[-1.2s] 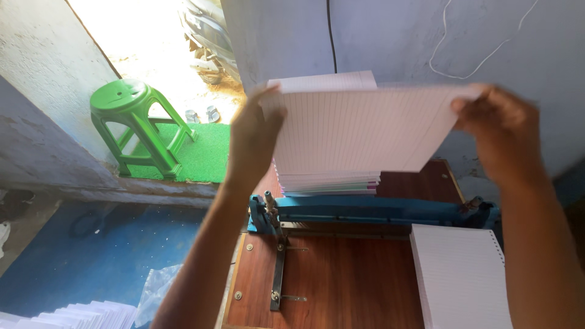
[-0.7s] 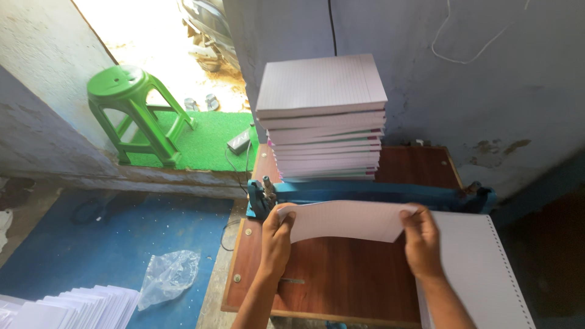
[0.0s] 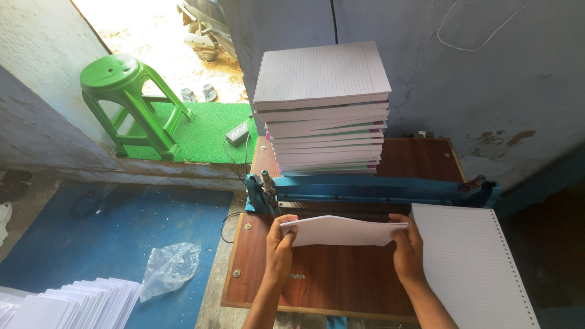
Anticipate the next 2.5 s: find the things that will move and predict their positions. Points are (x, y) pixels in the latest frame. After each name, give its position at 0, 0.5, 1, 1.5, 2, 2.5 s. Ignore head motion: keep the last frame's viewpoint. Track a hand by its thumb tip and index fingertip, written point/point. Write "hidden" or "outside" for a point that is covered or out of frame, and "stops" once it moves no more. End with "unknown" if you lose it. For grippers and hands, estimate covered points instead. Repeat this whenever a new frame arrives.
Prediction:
left hand: (293, 227)/(296, 220) (292, 226)/(297, 223) (291, 225)/(296, 223) (292, 219)/(295, 216) (288, 252)/(294, 245) (293, 240)/(297, 237)
right hand: (395, 234)/(388, 220) (393, 228)/(385, 223) (399, 223)/(393, 215) (406, 224)/(400, 218) (393, 256)/(389, 251) (392, 250)/(388, 246)

